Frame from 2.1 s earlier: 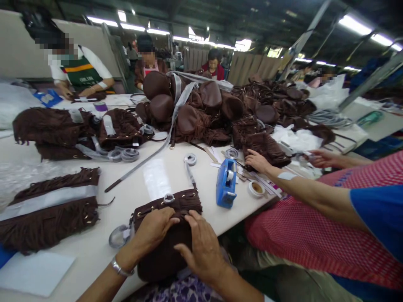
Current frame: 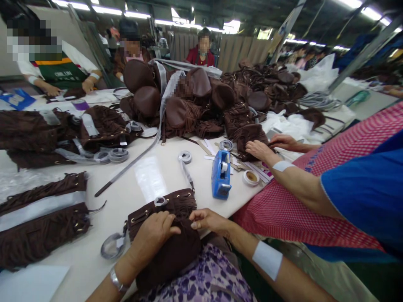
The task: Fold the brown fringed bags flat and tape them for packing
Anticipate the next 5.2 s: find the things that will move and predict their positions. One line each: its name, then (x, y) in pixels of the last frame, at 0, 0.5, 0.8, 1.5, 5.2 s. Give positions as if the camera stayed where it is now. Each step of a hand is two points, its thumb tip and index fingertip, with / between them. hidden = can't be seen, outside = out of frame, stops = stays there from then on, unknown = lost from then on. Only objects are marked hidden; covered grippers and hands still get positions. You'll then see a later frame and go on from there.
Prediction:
brown fringed bag: (166, 239) (163, 236) (160, 227) (163, 214) hidden
left hand: (180, 233)/(174, 222) (166, 215)/(163, 214) (141, 258)/(130, 236) (143, 241)/(145, 240) outside
right hand: (190, 229)/(191, 225) (184, 232)/(188, 225) (181, 220)/(184, 215) (183, 220)/(185, 224) unknown

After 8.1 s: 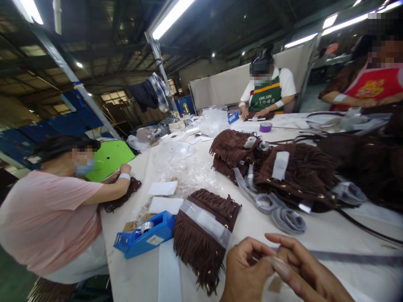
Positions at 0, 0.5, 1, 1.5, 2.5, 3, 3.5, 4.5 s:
left hand: (280, 261)/(274, 259) (270, 271)/(263, 270) (276, 281)/(270, 289) outside outside outside outside outside

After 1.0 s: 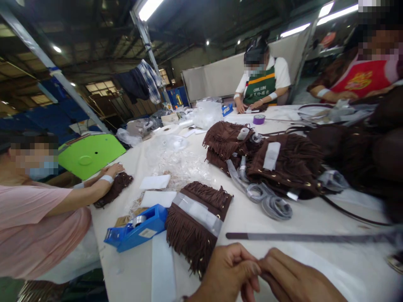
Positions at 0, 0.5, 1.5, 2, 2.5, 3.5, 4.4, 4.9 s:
left hand: (259, 260)/(253, 267) (261, 291)/(257, 296) (251, 291)/outside outside outside outside (232, 301)/(241, 289) outside
right hand: (266, 272)/(261, 281) (271, 289)/(263, 290) (261, 290)/(255, 292) (259, 300)/(252, 299) (264, 294)/(257, 300) (258, 288)/(253, 297) outside outside

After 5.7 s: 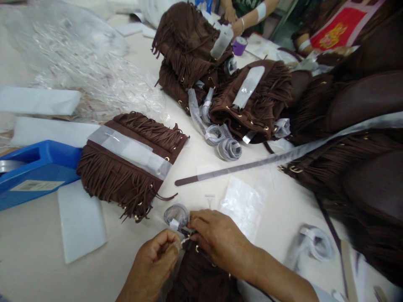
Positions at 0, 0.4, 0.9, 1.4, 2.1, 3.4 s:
brown paper hang tag with string: hidden (192, 213) (190, 212) (190, 211) (190, 212) (193, 231)
left hand: (183, 243)/(176, 254) (178, 226)/(181, 230) (192, 231)/(190, 242) (192, 233)/(189, 244) (189, 229)/(187, 236) (193, 249)/(184, 217)
right hand: (196, 237)/(189, 236) (197, 231)/(194, 233) (198, 227)/(200, 232) (198, 227)/(194, 231) (202, 226)/(197, 230) (204, 233)/(196, 233)

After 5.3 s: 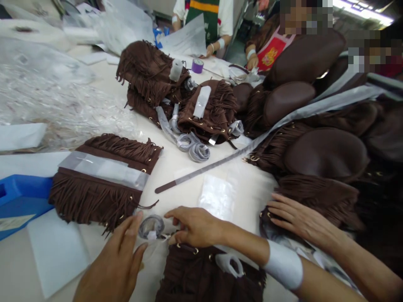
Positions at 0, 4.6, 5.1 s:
coiled strap in grey wrap: (151, 228) (189, 209) (188, 212)
right hand: (171, 246)/(165, 219) (184, 209)/(186, 208) (181, 215)/(186, 209)

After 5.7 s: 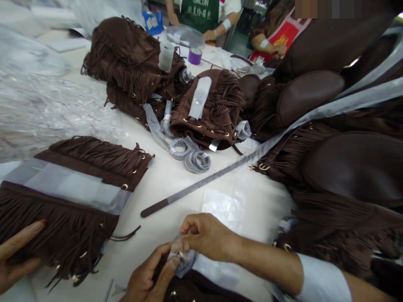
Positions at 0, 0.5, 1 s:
left hand: (176, 258)/(179, 244) (180, 263)/(181, 246) (179, 261)/(182, 253)
right hand: (175, 250)/(181, 242) (178, 247)/(173, 244) (178, 289)/(179, 248)

